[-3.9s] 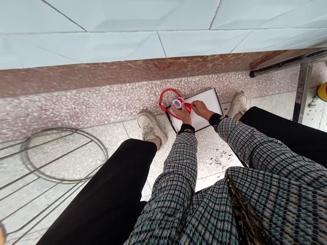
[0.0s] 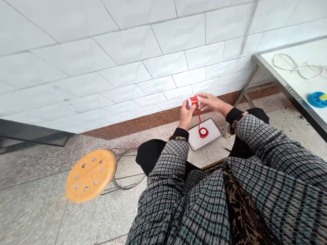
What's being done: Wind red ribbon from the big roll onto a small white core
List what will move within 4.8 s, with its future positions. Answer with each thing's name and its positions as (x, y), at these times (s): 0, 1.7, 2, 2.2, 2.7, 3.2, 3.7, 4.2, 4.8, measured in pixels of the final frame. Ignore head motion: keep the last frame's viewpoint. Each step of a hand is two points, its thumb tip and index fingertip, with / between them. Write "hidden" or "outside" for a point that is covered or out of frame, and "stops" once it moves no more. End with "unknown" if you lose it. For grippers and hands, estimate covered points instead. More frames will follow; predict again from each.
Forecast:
small white core with red ribbon: (194, 101) hidden hidden hidden outside outside outside outside outside
big red ribbon roll: (203, 132) hidden hidden (199, 132) (195, 136) (190, 136) (200, 135) (203, 136) (192, 141)
left hand: (196, 102)/(192, 99) (174, 19)/(176, 13) (175, 25)/(171, 9) (166, 15)/(162, 4) outside outside outside outside outside

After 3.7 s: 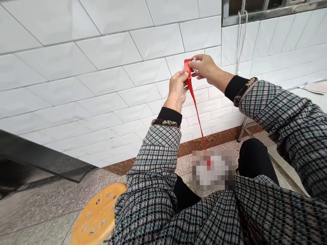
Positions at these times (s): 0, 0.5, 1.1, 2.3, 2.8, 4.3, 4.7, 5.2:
small white core with red ribbon: (189, 66) (189, 72) (191, 73) (194, 75) (199, 83) (201, 118) (202, 122) (205, 125)
big red ribbon roll: (209, 163) (212, 164) (203, 169) (216, 162) (218, 165) (212, 159) stops
left hand: (189, 67)/(187, 74) (190, 67)/(191, 76) (191, 68)/(192, 79) (195, 79)/(196, 87) (197, 87)/(198, 95) (202, 123)/(204, 127) (203, 126)/(205, 131) (206, 128)/(204, 124)
right hand: (187, 66)/(190, 63) (189, 65)/(191, 70) (190, 63)/(191, 72) (194, 65)/(194, 72) (199, 75)/(200, 80) (200, 114)/(201, 115) (203, 118)/(203, 120) (204, 121)/(204, 126)

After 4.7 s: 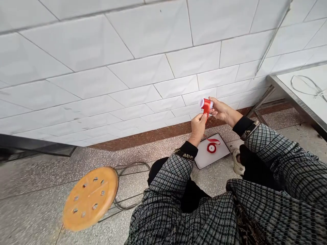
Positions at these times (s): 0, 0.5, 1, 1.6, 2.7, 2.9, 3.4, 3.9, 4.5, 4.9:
small white core with red ribbon: (206, 105) (210, 111) (202, 110) (202, 110) (207, 107) (207, 109) (203, 110) stops
left hand: (207, 113)/(209, 119) (213, 117)/(209, 108) (202, 110)/(201, 120) (202, 109)/(203, 119) (208, 112)/(208, 120) (208, 112)/(203, 110) (203, 112)/(204, 115) (202, 111)/(202, 112) (206, 112)/(200, 105) (204, 113)/(202, 118)
right hand: (207, 98)/(207, 103) (209, 105)/(209, 113) (210, 111)/(205, 104) (205, 117)/(202, 107) (210, 101)/(207, 107) (210, 103)/(207, 108) (209, 102)/(207, 114) (202, 109)/(204, 111) (208, 101)/(206, 109) (205, 103)/(205, 114)

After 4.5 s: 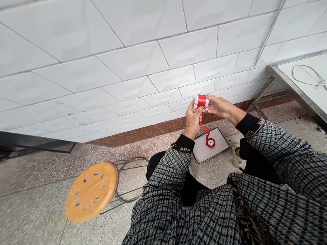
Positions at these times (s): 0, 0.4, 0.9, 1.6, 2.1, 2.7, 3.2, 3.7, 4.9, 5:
big red ribbon roll: (211, 142) (211, 142) (211, 142) (211, 142) (211, 142) (209, 143) (200, 145) (207, 145) stops
left hand: (204, 104)/(197, 98) (201, 104)/(200, 110) (202, 103)/(203, 110) (206, 105)/(200, 101) (198, 102)/(199, 107) (200, 103)/(202, 112) (205, 107)/(206, 113) (207, 110)/(199, 101) (205, 109)/(204, 115) (205, 110)/(205, 115)
right hand: (205, 93)/(203, 101) (202, 95)/(202, 107) (202, 98)/(205, 96) (204, 95)/(204, 104) (200, 108)/(200, 99) (204, 85)/(205, 96) (202, 86)/(206, 98) (202, 96)/(203, 107) (205, 94)/(206, 100) (205, 94)/(207, 99)

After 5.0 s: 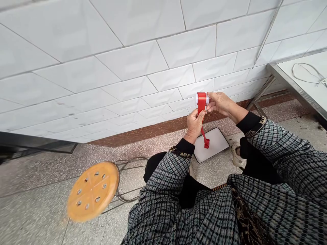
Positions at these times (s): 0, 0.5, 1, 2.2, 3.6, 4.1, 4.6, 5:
small white core with red ribbon: (202, 98) (203, 108) (196, 104) (202, 101) (203, 107) (196, 106) (200, 101) (201, 103)
left hand: (205, 109)/(204, 114) (209, 113)/(202, 102) (196, 104)/(197, 115) (206, 112)/(207, 116) (205, 112)/(198, 100) (197, 107)/(194, 110) (201, 107)/(200, 114) (201, 108)/(203, 114)
right hand: (205, 93)/(206, 99) (203, 99)/(204, 110) (198, 109)/(196, 100) (203, 99)/(204, 97) (204, 101)/(203, 111) (199, 110)/(197, 101) (201, 100)/(202, 101) (203, 98)/(203, 104)

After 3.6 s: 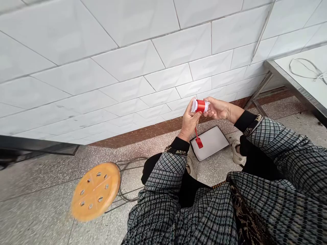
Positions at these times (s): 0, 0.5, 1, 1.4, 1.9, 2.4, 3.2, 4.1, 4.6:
small white core with red ribbon: (201, 105) (193, 105) (197, 100) (198, 102) (200, 106) (194, 103) (198, 103) (195, 106) (198, 99)
big red ribbon roll: (199, 143) (208, 142) (200, 141) (201, 140) (203, 140) (201, 140) (201, 137) (203, 137) (200, 140)
left hand: (202, 110)/(195, 99) (194, 106)/(192, 108) (198, 106)/(197, 113) (198, 106)/(200, 113) (203, 111)/(197, 101) (194, 105)/(195, 110) (198, 106)/(198, 115) (195, 107)/(195, 109) (196, 105)/(196, 113)
right hand: (201, 100)/(200, 110) (196, 109)/(195, 100) (199, 99)/(200, 99) (201, 96)/(200, 103) (201, 99)/(199, 110) (196, 107)/(195, 100) (199, 94)/(200, 104) (198, 98)/(198, 111) (198, 100)/(200, 98)

